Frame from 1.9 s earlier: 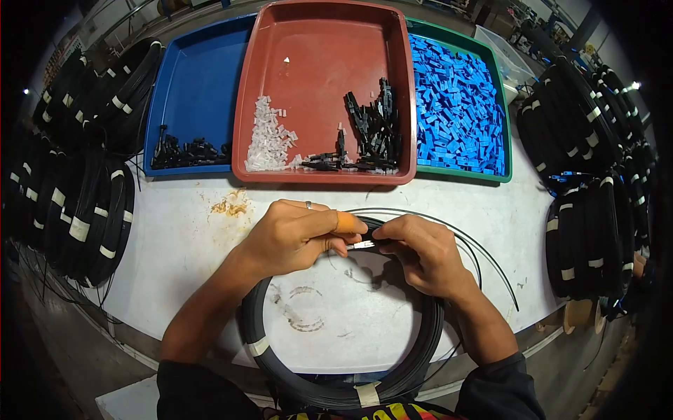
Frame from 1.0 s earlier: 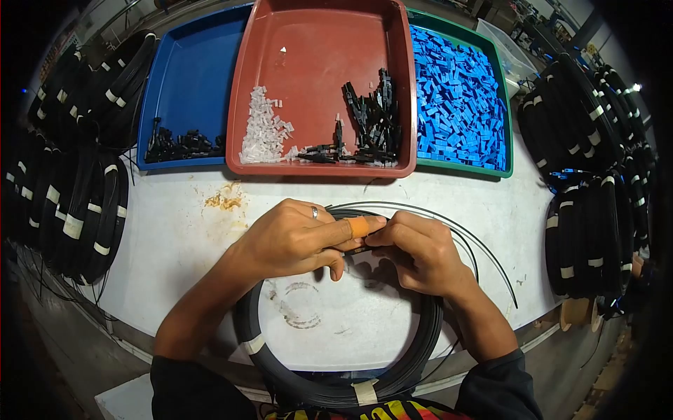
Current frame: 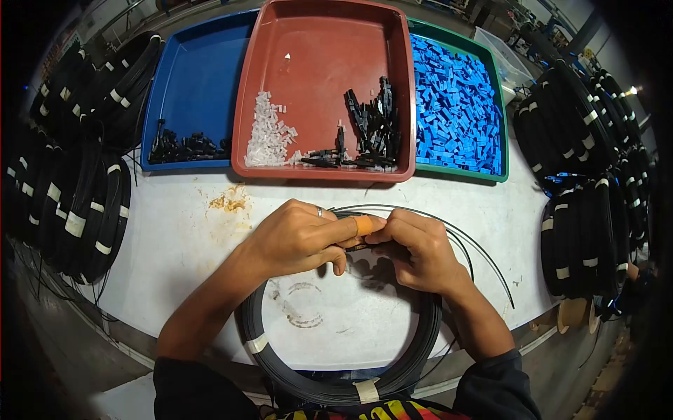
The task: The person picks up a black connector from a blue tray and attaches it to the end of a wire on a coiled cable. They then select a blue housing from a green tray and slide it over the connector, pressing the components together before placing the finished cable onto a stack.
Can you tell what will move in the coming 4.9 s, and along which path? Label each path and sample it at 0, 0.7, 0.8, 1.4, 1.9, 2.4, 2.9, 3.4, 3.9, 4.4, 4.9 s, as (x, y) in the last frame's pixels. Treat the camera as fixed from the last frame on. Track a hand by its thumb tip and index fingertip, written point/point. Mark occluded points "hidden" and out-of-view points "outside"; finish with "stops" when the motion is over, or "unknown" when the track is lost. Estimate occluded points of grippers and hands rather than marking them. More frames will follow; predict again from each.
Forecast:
coiled black cable: (340, 310) (378, 311) (381, 310) (387, 294) (394, 288) (397, 287) (391, 287) (389, 287) (361, 319) (340, 320) (342, 310)
black connector: (361, 247) (366, 249) (367, 248) (362, 250) (366, 251) (370, 249) (364, 249) (364, 249) (371, 236) (357, 210) (356, 215)
blue connector housing: hidden hidden hidden hidden hidden hidden hidden hidden (408, 148) (372, 170) (337, 191)
left hand: (349, 256)/(377, 224) (320, 250)/(321, 162) (365, 195)/(352, 154) (443, 138)/(457, 141) (463, 129)/(477, 125) (459, 108)/(474, 113) (473, 126)/(483, 130) (479, 130)/(491, 128) (408, 157)/(413, 142) (336, 209)/(346, 204) (348, 222)/(344, 207)
right hand: (389, 253)/(376, 240) (378, 257)/(376, 243) (377, 257)/(379, 242) (382, 262)/(374, 245) (385, 265)/(375, 242) (388, 261)/(379, 241) (385, 265)/(377, 241) (383, 260)/(377, 243) (388, 244)/(387, 229) (376, 222)/(368, 209) (379, 234)/(360, 215)

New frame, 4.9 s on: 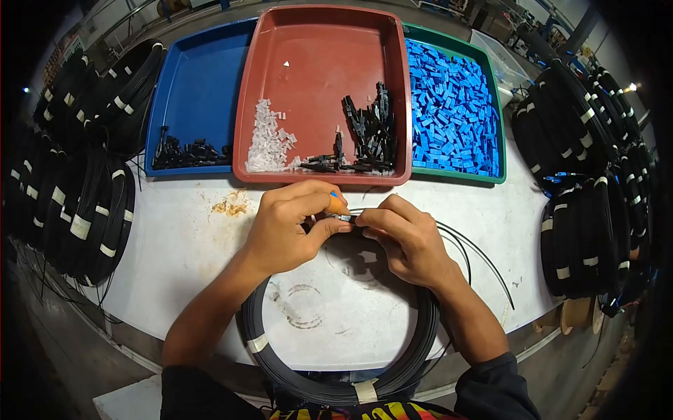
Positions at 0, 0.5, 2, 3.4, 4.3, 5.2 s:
black connector: (352, 218) (349, 225) (384, 222) (382, 212) (379, 219) (369, 223)
blue connector housing: (333, 195) (340, 203) (333, 196) (318, 205) (354, 218) (348, 221)
left hand: (345, 225)/(341, 210) (340, 228)/(335, 218) (337, 206)/(338, 172) (331, 209)/(343, 199) (346, 224)/(348, 209) (346, 230)/(350, 213)
right hand: (376, 237)/(356, 218) (376, 245)/(354, 225) (381, 230)/(382, 215) (389, 219)/(392, 207) (388, 225)/(390, 213) (381, 230)/(385, 218)

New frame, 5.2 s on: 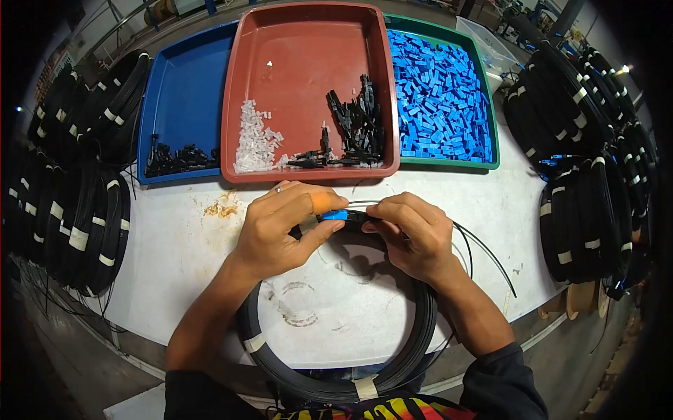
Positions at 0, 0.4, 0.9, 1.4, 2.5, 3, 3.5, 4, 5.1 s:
black connector: (356, 216) (357, 226) (356, 225) (358, 232) (356, 229) (360, 227) (360, 233) (360, 235) (363, 239)
blue connector housing: (334, 215) (334, 230) (333, 227) (337, 234) (336, 230) hidden hidden hidden hidden
left hand: (334, 225)/(336, 206) (337, 233)/(330, 212) (339, 238)/(324, 201) (343, 244)/(332, 197) (340, 239)/(336, 220) (343, 240)/(342, 235) (342, 246)/(341, 240) (341, 246)/(341, 240) (344, 247)/(345, 245)
right hand: (369, 222)/(372, 209) (374, 224)/(375, 219) (374, 229)/(374, 227) (378, 233)/(378, 234) (375, 234)/(377, 229) (367, 234)/(370, 224) (368, 242)/(363, 227) (370, 240)/(363, 227) (367, 245)/(366, 235)

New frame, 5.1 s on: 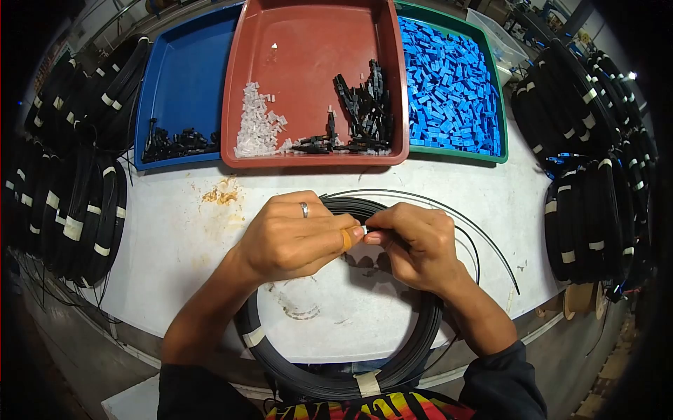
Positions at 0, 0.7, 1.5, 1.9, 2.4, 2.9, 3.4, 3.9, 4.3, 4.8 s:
left hand: (351, 237)/(353, 235) (348, 238)/(349, 236) (350, 239)/(341, 240) (350, 240)/(347, 242) (348, 230)/(341, 235) (347, 230)/(339, 232) (349, 236)/(347, 236) (349, 236)/(337, 235) (349, 243)/(345, 234) (353, 248)/(346, 247)
right hand: (375, 236)/(374, 225) (373, 235)/(375, 224) (372, 237)/(371, 222) (371, 239)/(368, 225) (371, 235)/(365, 220) (372, 230)/(370, 219) (377, 231)/(373, 220) (377, 231)/(373, 218) (384, 235)/(377, 229) (383, 254)/(378, 240)

